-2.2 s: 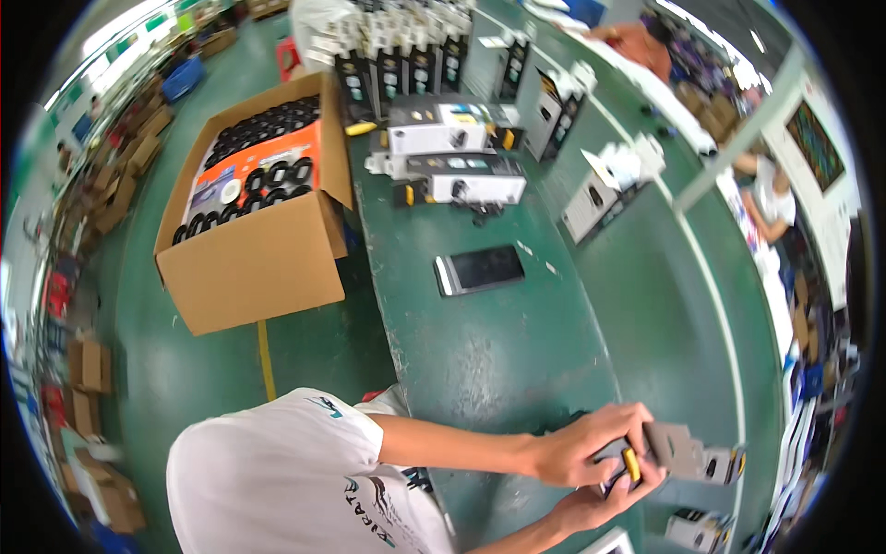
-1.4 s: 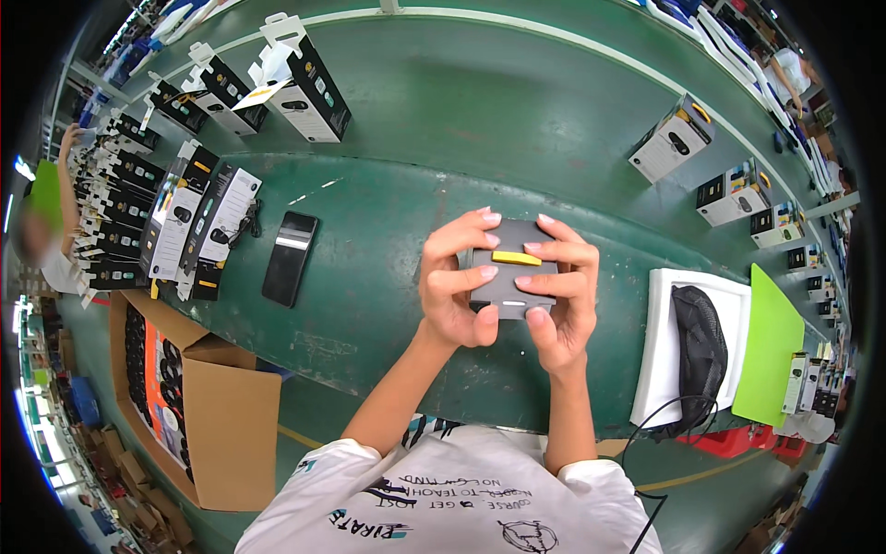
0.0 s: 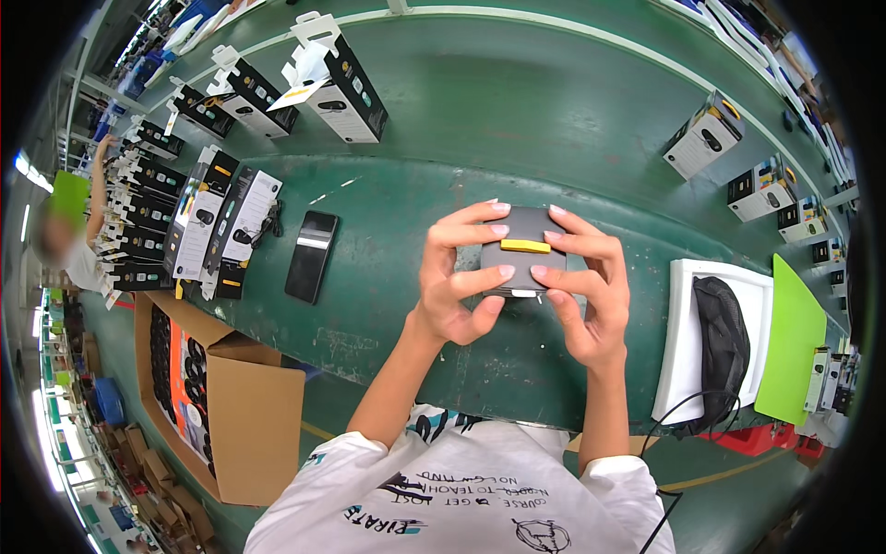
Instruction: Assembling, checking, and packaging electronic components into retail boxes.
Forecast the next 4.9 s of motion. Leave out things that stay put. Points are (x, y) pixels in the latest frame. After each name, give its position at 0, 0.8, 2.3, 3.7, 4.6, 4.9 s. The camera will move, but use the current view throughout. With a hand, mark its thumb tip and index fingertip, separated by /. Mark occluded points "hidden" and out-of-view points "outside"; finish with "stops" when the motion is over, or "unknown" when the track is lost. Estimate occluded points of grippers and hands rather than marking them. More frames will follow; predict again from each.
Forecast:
black and white retail box with yellow handle: (523, 252) (535, 213) (530, 209) (616, 105) stops
black and white retail box with yellow handle: (339, 90) (339, 90) (339, 90) (407, 95) (496, 278) (506, 267)
left hand: (507, 289)/(510, 272) (508, 183)/(501, 165) (497, 167)/(491, 153) (432, 316)/(436, 334) (473, 252)/(468, 205) (492, 275)/(463, 207)
right hand: (545, 289)/(539, 275) (528, 193)/(525, 175) (513, 174)/(518, 162) (397, 93)/(366, 47) (499, 269)/(487, 223) (525, 275)/(496, 255)

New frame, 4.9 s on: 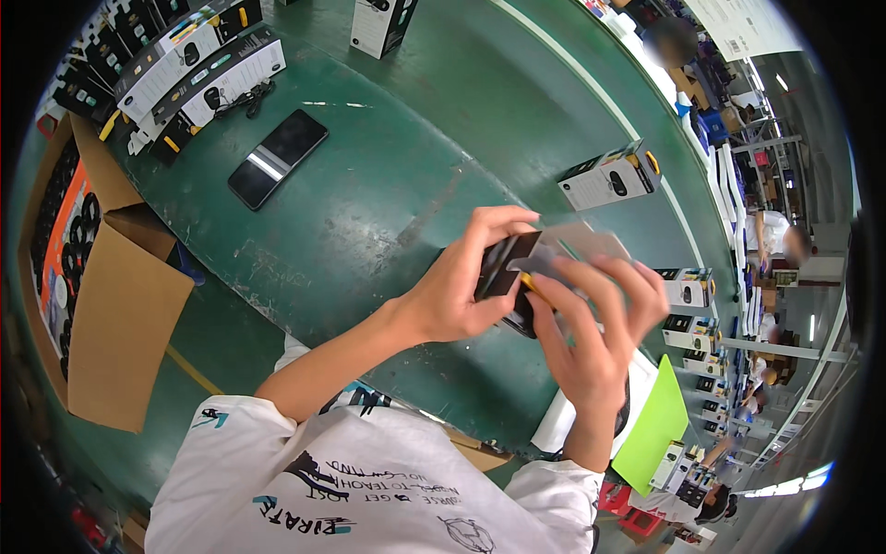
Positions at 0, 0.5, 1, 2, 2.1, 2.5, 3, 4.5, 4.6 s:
black and white retail box with yellow handle: (515, 281) (538, 282) (534, 290) (555, 277) (561, 276) (556, 277) (561, 240) (554, 246) (553, 247)
left hand: (515, 287)/(528, 218) (514, 307)/(534, 262) (522, 297)/(526, 258) (516, 307)/(525, 286) (521, 303)/(529, 285) (511, 300)/(516, 285) (549, 233)/(547, 210) (533, 252)/(537, 239) (533, 258)/(538, 247)
right hand: (549, 302)/(557, 281) (577, 317)/(567, 293) (536, 318)/(538, 280) (513, 313)/(533, 298) (526, 314)/(539, 298) (524, 313)/(529, 302) (553, 246)/(576, 231) (550, 256)/(587, 243) (549, 260)/(589, 244)

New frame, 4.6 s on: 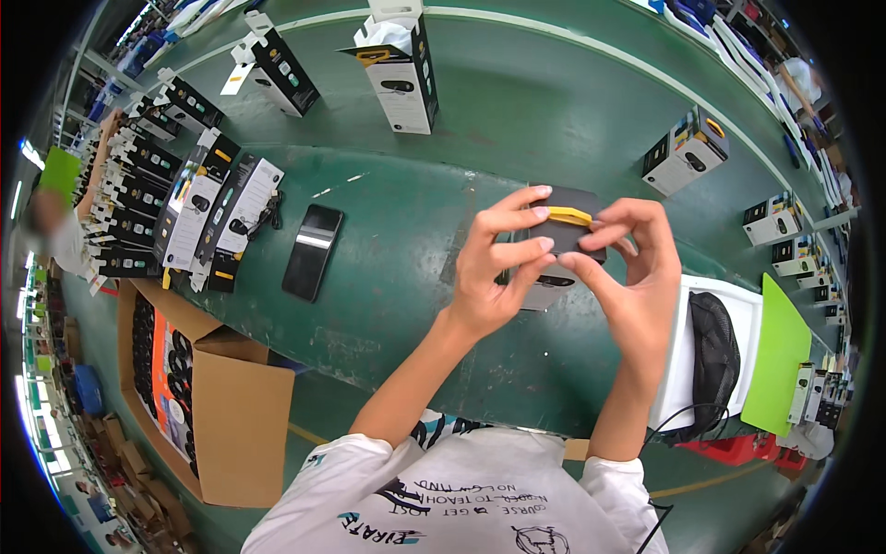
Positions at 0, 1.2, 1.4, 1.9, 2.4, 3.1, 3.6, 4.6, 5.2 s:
black and white retail box with yellow handle: (558, 244) (701, 172) stops
black and white retail box with yellow handle: (400, 75) (400, 75) (431, 79) (480, 171) (544, 315) (515, 281) (516, 290) (540, 270) (541, 269)
left hand: (556, 257)/(549, 248) (423, 350)/(431, 362) (441, 371)/(445, 378) (429, 439)/(444, 447) (542, 328)/(526, 239) (505, 308)/(487, 236) (504, 320)/(480, 245) (520, 276)/(529, 234) (498, 295)/(520, 266)
right hand: (570, 254)/(604, 217) (440, 71)/(432, 16) (455, 54)/(447, 20) (531, 86)/(535, 62) (563, 344)/(563, 305) (536, 300)/(527, 277) (536, 297)/(533, 274) (572, 283)/(558, 237) (584, 306)/(564, 284)

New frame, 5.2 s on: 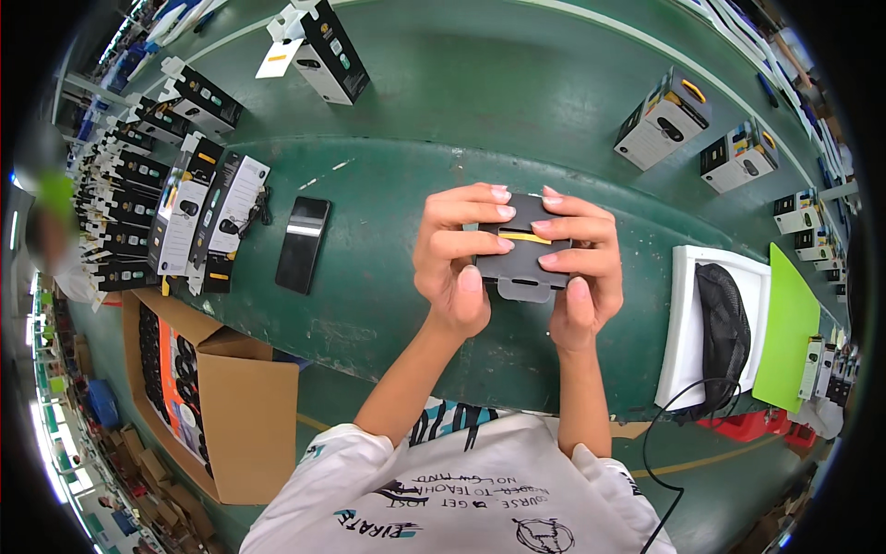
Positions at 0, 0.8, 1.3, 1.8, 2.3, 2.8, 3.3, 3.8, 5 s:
black and white retail box with yellow handle: (523, 244) (518, 246) (511, 239) (518, 254) (512, 241) (514, 244) (521, 285) (532, 265) (550, 271)
left hand: (476, 273)/(500, 241) (457, 269)/(512, 243) (481, 274)/(500, 234) (456, 297)/(500, 253) (518, 303)/(504, 247) (531, 323)/(519, 251) (512, 403)/(525, 295) (548, 364)/(547, 274) (547, 331)/(563, 287)
right hand: (571, 280)/(548, 257) (557, 286)/(541, 254) (559, 276)/(552, 238) (570, 284)/(551, 251) (583, 268)/(571, 229) (560, 238)/(531, 200) (585, 263)/(550, 209) (718, 202)/(695, 195) (556, 325)/(572, 292)

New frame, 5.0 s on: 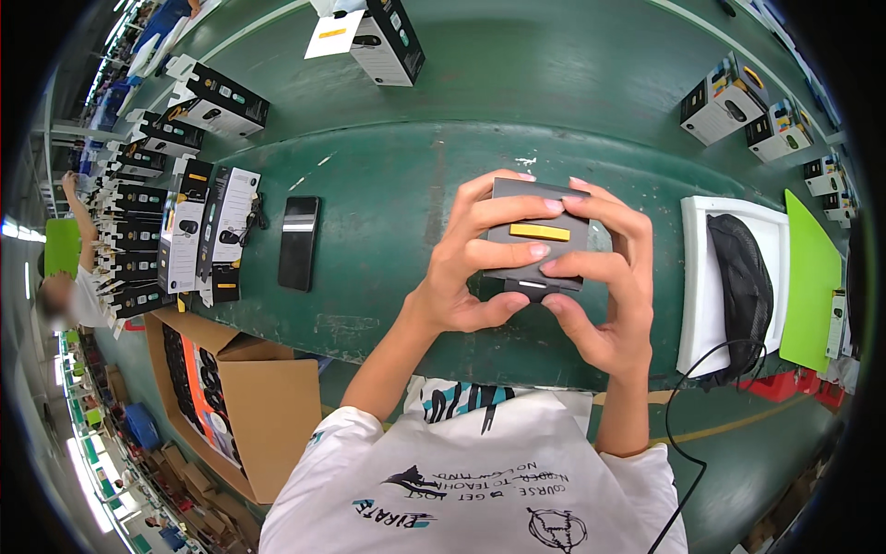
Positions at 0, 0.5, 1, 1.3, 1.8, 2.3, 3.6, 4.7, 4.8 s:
black and white retail box with yellow handle: (537, 237) (537, 238) (544, 232) (548, 233) (548, 226) (515, 187) (516, 188) (545, 213) (549, 220)
left hand: (535, 303)/(545, 254) (529, 293)/(539, 249) (524, 287)/(551, 244) (535, 281)/(549, 244) (528, 277)/(553, 250) (534, 176)/(534, 144) (549, 196)/(549, 165) (558, 260)/(546, 233) (561, 279)/(550, 243)
right hand: (546, 296)/(555, 258) (538, 294)/(554, 253) (551, 281)/(553, 261) (560, 278)/(563, 263) (567, 270)/(566, 259) (551, 187)/(558, 160) (561, 199)/(572, 179) (548, 248)/(627, 163) (538, 268)/(576, 165)

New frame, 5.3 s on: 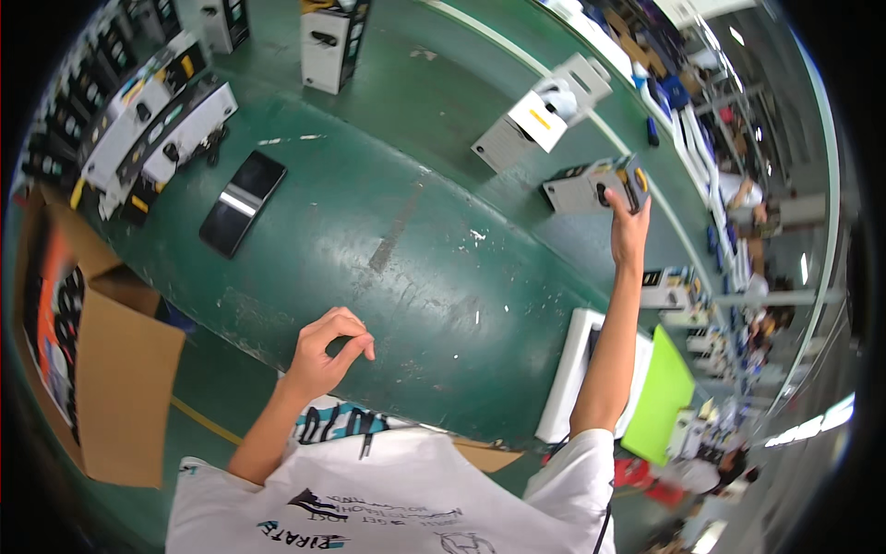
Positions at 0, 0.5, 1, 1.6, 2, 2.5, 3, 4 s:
black and white retail box with yellow handle: (595, 187) (620, 213) stops
black and white retail box with yellow handle: (533, 122) (533, 122) (550, 140) (493, 247) (469, 291) (474, 296) (470, 302) (489, 287)
left hand: (367, 337)/(365, 342) (368, 347)/(369, 339) (363, 348)/(373, 353) (495, 223)/(462, 159) (447, 303)/(455, 238) (453, 322)/(465, 263) (455, 307)/(462, 267) (481, 296)/(489, 258)
right hand: (610, 191)/(629, 176) (543, 155)/(578, 105) (580, 126)/(582, 132) (547, 221)/(548, 208) (503, 297)/(508, 272) (556, 323)/(572, 295) (509, 326)/(536, 276) (520, 311)/(502, 280)

